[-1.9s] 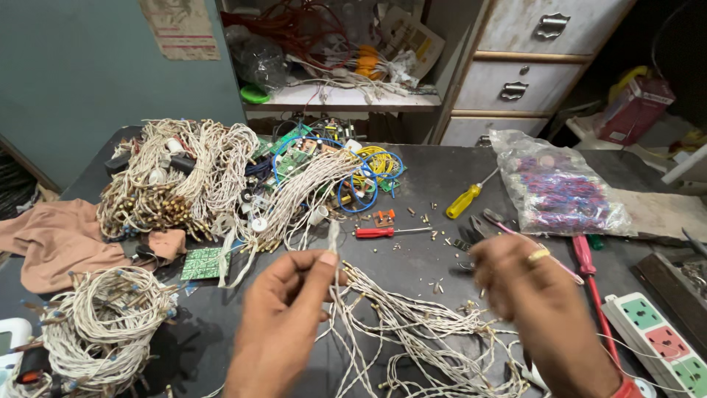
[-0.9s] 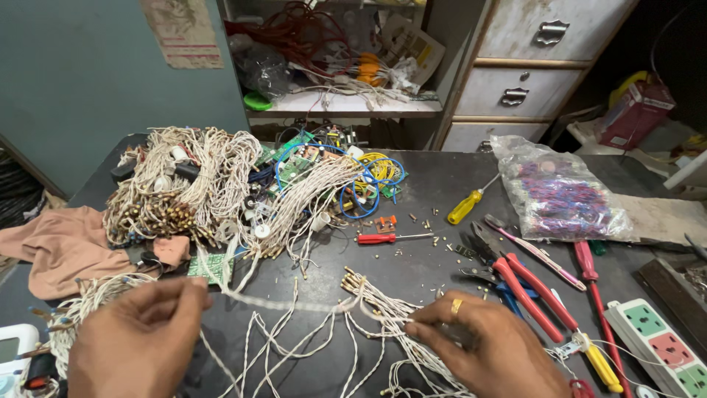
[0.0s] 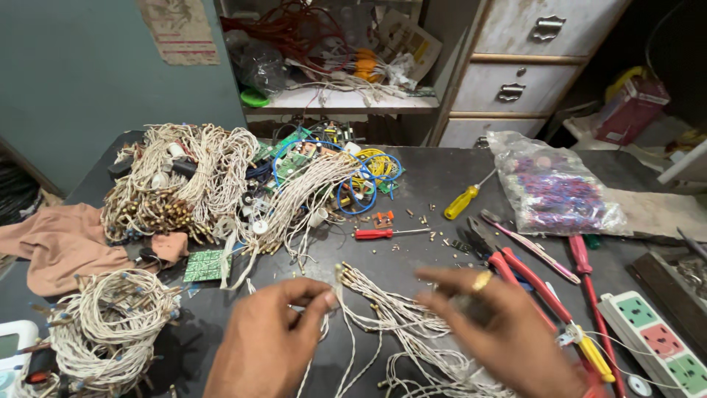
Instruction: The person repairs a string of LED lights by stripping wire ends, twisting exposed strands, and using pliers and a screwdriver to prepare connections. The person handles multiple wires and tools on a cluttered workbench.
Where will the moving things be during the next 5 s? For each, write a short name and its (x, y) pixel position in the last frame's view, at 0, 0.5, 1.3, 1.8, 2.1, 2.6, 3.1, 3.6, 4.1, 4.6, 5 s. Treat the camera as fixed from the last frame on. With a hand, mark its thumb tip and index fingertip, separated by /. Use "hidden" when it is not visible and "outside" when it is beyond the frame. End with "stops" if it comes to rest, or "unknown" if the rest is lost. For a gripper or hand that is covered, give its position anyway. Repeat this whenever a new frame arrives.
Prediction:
white twisted LED light string: (398, 326) (389, 337) (397, 346) (411, 344) (418, 353) (438, 358) (440, 358) (444, 356) (442, 357) (449, 353) (454, 354)
clear-handled tester screwdriver: (473, 308) (485, 363) (470, 364) (456, 350) (462, 350) (501, 322) (497, 321) (494, 323) (494, 326) (559, 302) (537, 308)
left hand: (330, 298)/(325, 291) (286, 274)/(277, 278) (280, 324)/(262, 294) (412, 333)/(399, 295) (423, 323)/(420, 318) (423, 333)/(414, 329) (423, 333)/(418, 320) (432, 330)/(426, 320) (430, 326)/(420, 324) (438, 350)/(425, 348) (444, 362)/(431, 361)
right hand: (423, 312)/(419, 282) (445, 365)/(434, 332) (428, 357)/(432, 355) (419, 349)/(416, 367) (419, 360)/(417, 366) (451, 313)/(440, 302) (454, 311)/(446, 311) (455, 312)/(446, 315) (455, 310)/(446, 315) (601, 271)/(573, 286) (593, 271)/(565, 290)

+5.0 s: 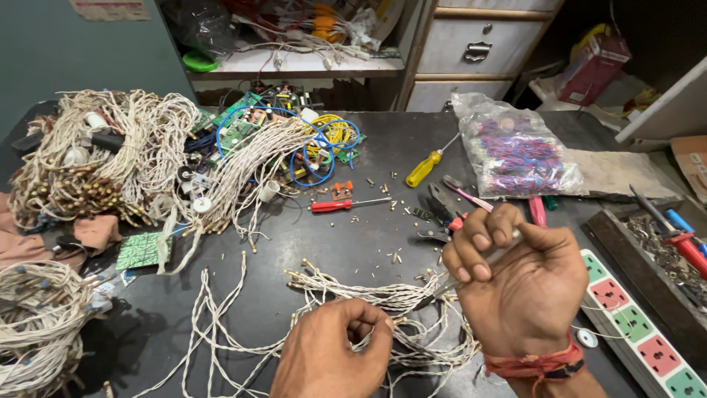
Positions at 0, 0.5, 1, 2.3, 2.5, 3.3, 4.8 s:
clear-handled tester screwdriver: (481, 263) (481, 264) (469, 263) (457, 265) stops
left hand: (392, 324)/(382, 323) (392, 324)/(381, 321) (389, 328)/(386, 320) (384, 331)/(383, 317) (386, 332)/(383, 319) (384, 331)/(382, 320) (379, 331)/(381, 313)
right hand: (535, 222)/(508, 242) (531, 222)/(506, 243) (521, 219)/(495, 239) (510, 217)/(490, 236) (506, 217)/(483, 236) (499, 218)/(469, 235) (508, 217)/(478, 237)

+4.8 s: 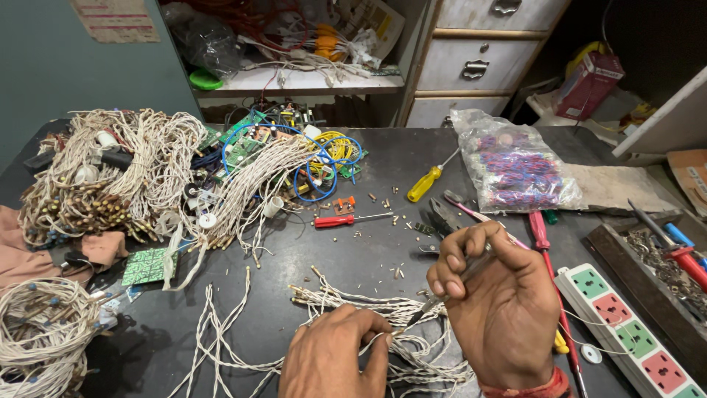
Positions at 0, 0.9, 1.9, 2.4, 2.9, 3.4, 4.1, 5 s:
clear-handled tester screwdriver: (455, 283) (455, 282) (447, 289) (450, 288) (448, 287) (443, 290) (451, 290) (456, 275)
left hand: (382, 347)/(383, 329) (386, 332)/(384, 328) (373, 294)/(372, 282) (378, 297)/(372, 293) (374, 299)/(375, 292) (373, 298)/(369, 287) (366, 298)/(364, 287) (365, 296)/(362, 284)
right hand: (508, 235)/(478, 254) (511, 233)/(483, 253) (398, 291)/(390, 283) (404, 289)/(397, 288) (403, 289)/(397, 291) (402, 289)/(399, 290) (401, 295)/(397, 284) (414, 273)/(409, 236)

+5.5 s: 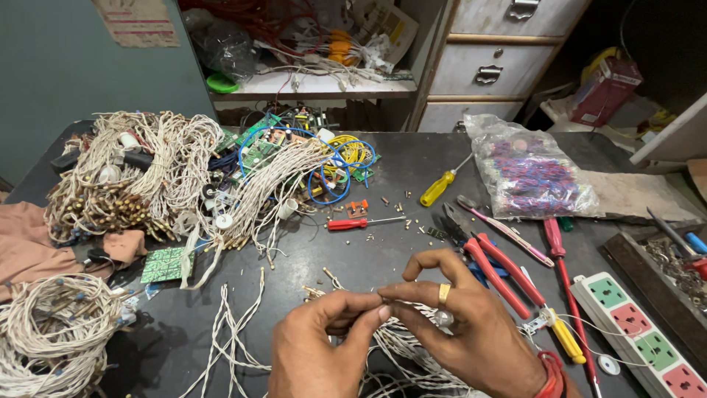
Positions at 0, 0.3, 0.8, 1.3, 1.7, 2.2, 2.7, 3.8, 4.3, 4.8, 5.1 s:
white twisted LED light string: (398, 337) (395, 329) (392, 328) (400, 328) (395, 329) (395, 329) (395, 330) (411, 329) (410, 332) (414, 329) (401, 328)
clear-handled tester screwdriver: (443, 318) (445, 311) (453, 296) (483, 283) (465, 299) (464, 300) (466, 297) (465, 293) (466, 295) (501, 266) (457, 294)
left hand: (385, 305)/(378, 295) (368, 305)/(365, 291) (366, 290)/(360, 278) (362, 291)/(355, 276) (367, 293)/(362, 279) (371, 286)/(360, 282) (371, 301)/(363, 290) (381, 307)/(376, 291) (388, 312)/(384, 300) (383, 314)/(379, 300) (378, 297)/(371, 292)
right hand: (398, 320)/(387, 292) (406, 300)/(403, 281) (414, 293)/(411, 282) (431, 277)/(429, 268) (414, 305)/(411, 297) (405, 298)/(402, 276) (403, 291)/(411, 288) (415, 291)/(397, 277) (413, 296)/(398, 296) (450, 250)/(441, 256) (405, 289)/(397, 289)

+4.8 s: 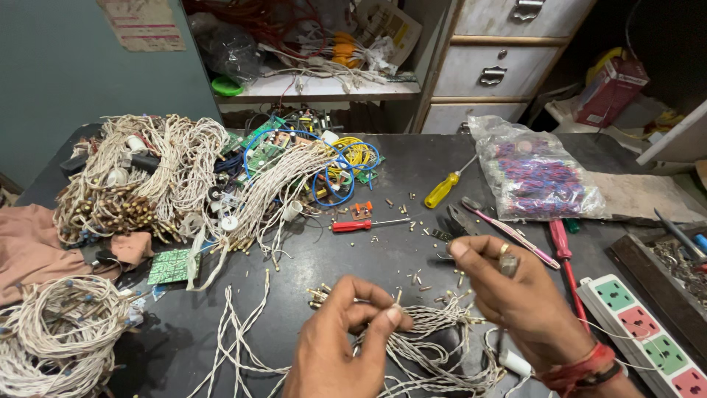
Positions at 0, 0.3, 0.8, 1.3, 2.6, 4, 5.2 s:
white twisted LED light string: (420, 332) (407, 330) (393, 337) (390, 338) (394, 340) (392, 333) (394, 335)
clear-handled tester screwdriver: (507, 269) (464, 297) (451, 318) (453, 312) (452, 310) (449, 314) (448, 315)
left hand: (389, 317)/(386, 303) (384, 300)/(376, 295) (374, 300)/(376, 292) (379, 295)/(378, 293) (383, 292)/(378, 287) (379, 301)/(378, 279) (384, 307)/(381, 287)
right hand: (456, 253)/(447, 259) (411, 292)/(403, 291) (399, 303)/(387, 294) (400, 303)/(401, 296) (397, 311)/(401, 309) (397, 314)/(407, 306) (396, 315)/(408, 308)

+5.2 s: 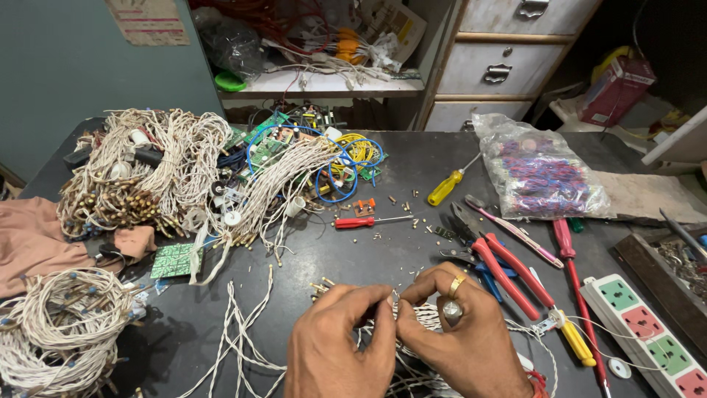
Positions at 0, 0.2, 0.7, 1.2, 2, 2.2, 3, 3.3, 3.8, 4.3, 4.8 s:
white twisted LED light string: (398, 332) (398, 332) (398, 332) (398, 332) (400, 339) (400, 341) (404, 331) (399, 332) (390, 331) (383, 332) (396, 329)
left hand: (388, 304)/(385, 283) (387, 304)/(384, 284) (388, 304)/(384, 282) (388, 304)/(385, 285) (386, 300)/(383, 282) (388, 295)/(382, 284) (389, 295)/(392, 292) (365, 283)/(375, 284) (356, 280)/(353, 280) (362, 287)/(350, 281) (372, 292)/(369, 278)
right hand: (399, 312)/(412, 305) (400, 312)/(412, 305) (400, 313)/(413, 307) (398, 312)/(412, 306) (399, 311)/(408, 302) (400, 309)/(408, 300) (414, 289)/(410, 289) (418, 288)/(413, 290) (411, 294)/(401, 300) (393, 315)/(390, 306) (409, 290)/(405, 286)

